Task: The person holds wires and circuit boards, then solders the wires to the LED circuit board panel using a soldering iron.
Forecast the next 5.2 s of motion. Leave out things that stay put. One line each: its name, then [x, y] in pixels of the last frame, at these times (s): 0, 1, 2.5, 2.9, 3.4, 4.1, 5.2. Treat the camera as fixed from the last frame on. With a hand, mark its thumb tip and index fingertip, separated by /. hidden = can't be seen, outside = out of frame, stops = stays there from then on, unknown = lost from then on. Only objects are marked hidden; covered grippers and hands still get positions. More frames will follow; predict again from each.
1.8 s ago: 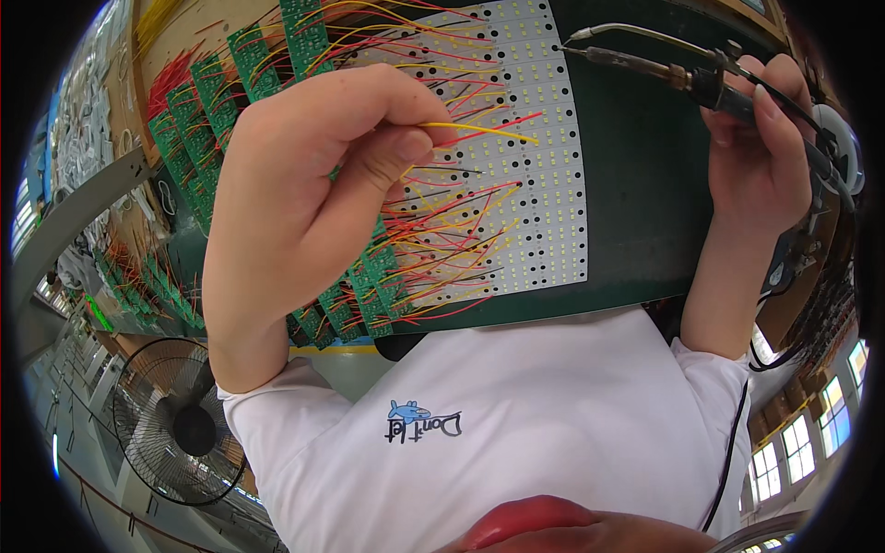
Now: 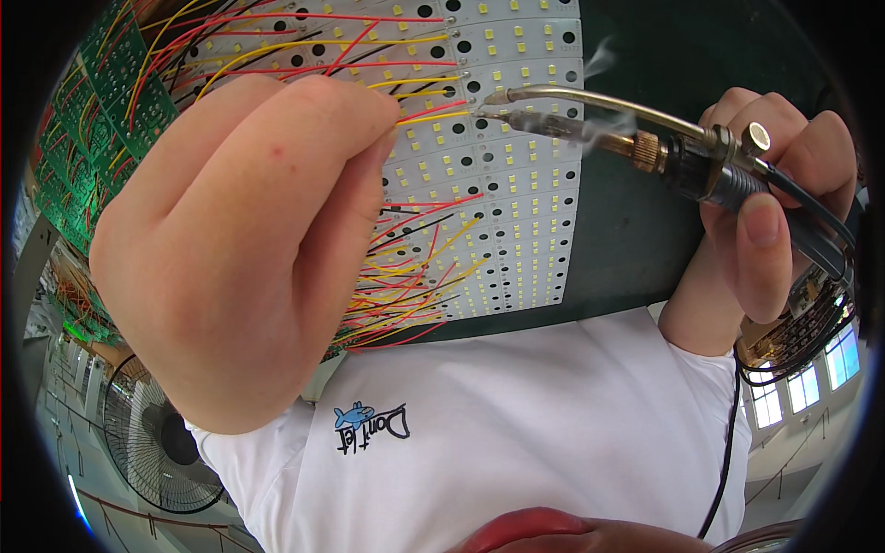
soldering iron with solder feed tube: [684, 163] [725, 176] [728, 195] [720, 171] [744, 108] [751, 105] [784, 158]
right hand: [749, 223]/[782, 195] [780, 236]/[800, 193] [766, 252]/[797, 211] [782, 217]/[793, 196] [808, 134]/[807, 104] [802, 118]/[802, 137] [828, 173]/[821, 188]

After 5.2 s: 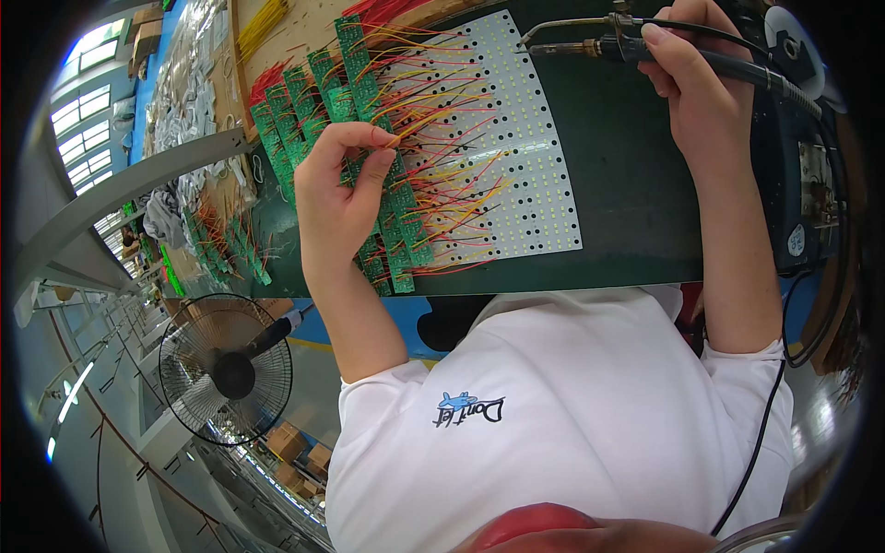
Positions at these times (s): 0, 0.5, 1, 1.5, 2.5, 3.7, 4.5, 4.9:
soldering iron with solder feed tube: [615, 48] [620, 79] [603, 109] [616, 111] [622, 117] [629, 113] [634, 117] [637, 119]
red wire: hidden hidden [465, 171] [462, 176] [462, 183] [481, 143] [483, 143] hidden
left hand: [386, 146]/[380, 137] [446, 138]/[453, 112] [442, 140]/[443, 122] [432, 133]/[433, 120] [436, 135]/[439, 119] [458, 132]/[451, 123] [458, 132]/[450, 123] unknown
right hand: [648, 30]/[675, 48] [657, 59]/[680, 67] [620, 94]/[661, 84] [639, 101]/[658, 83] [657, 101]/[681, 84] [662, 106]/[675, 89] [675, 109]/[677, 89] [678, 115]/[660, 99]

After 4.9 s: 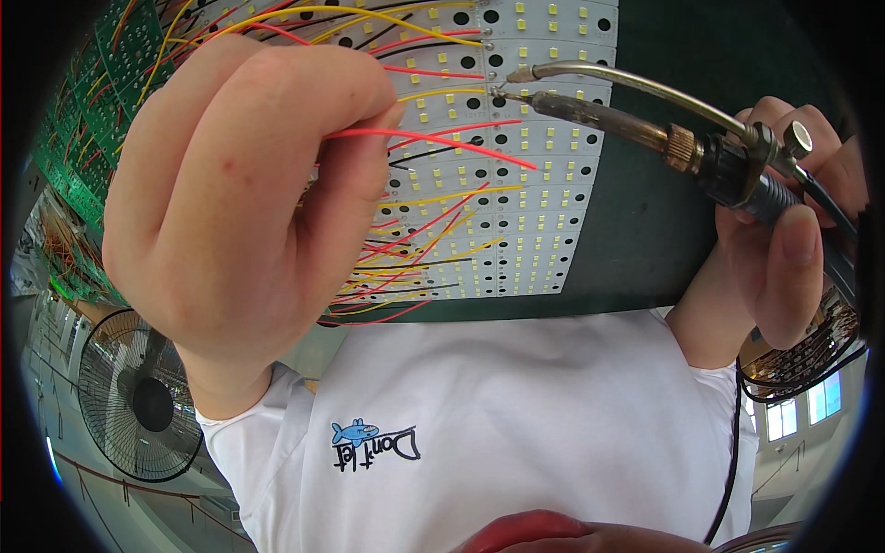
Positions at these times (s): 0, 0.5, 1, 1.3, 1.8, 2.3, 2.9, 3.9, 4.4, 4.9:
soldering iron with solder feed tube: [719, 166] [718, 167] [739, 179] [744, 174] [743, 171] [735, 145] [743, 151] [723, 179] [724, 184] [720, 177]
yellow wire: hidden hidden hidden [438, 95] [420, 102] stops
red wire: hidden hidden hidden [440, 186] [475, 195] [463, 160] [452, 90] [472, 95] [482, 98] hidden
red wire: [463, 127] [463, 127] [463, 127] [463, 127] [463, 127] [463, 127] [453, 115] [470, 114] [480, 114] hidden
right hand: [788, 235]/[769, 175] [787, 237]/[765, 169] [791, 239]/[773, 183] [793, 227]/[771, 185] [804, 212]/[775, 167] [789, 201]/[762, 150] [796, 207]/[800, 169] [780, 238]/[809, 211] [782, 243]/[811, 216] [781, 238]/[807, 210]

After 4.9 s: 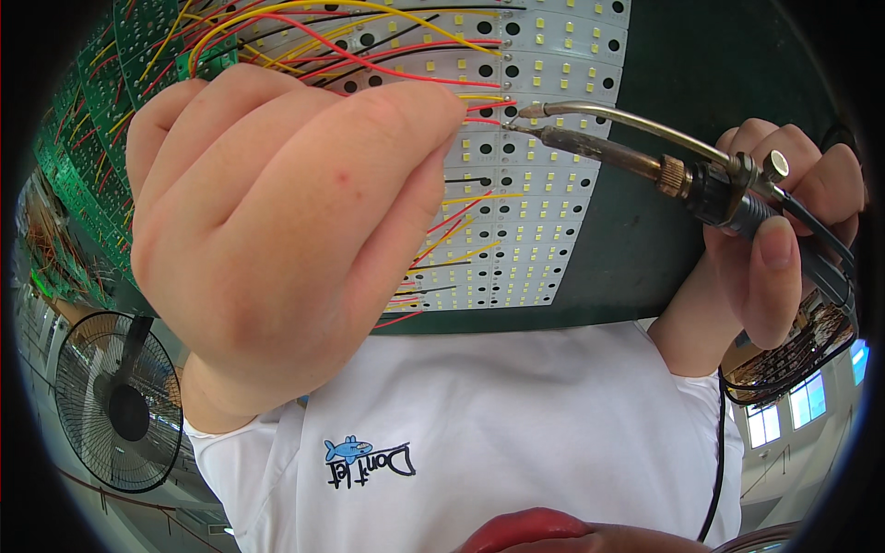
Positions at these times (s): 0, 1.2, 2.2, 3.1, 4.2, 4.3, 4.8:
soldering iron with solder feed tube: [709, 191] [726, 114] [815, 235] [753, 130] [700, 189] [697, 189] [683, 178]
yellow wire: [477, 196] [477, 196] [477, 196] [398, 166] [428, 145] [428, 144] [424, 133]
right hand: [769, 247]/[793, 220] [794, 168]/[772, 106] [848, 255]/[836, 243] [815, 199]/[809, 141] [763, 238]/[787, 210] [761, 236]/[787, 214] [743, 229]/[782, 211]

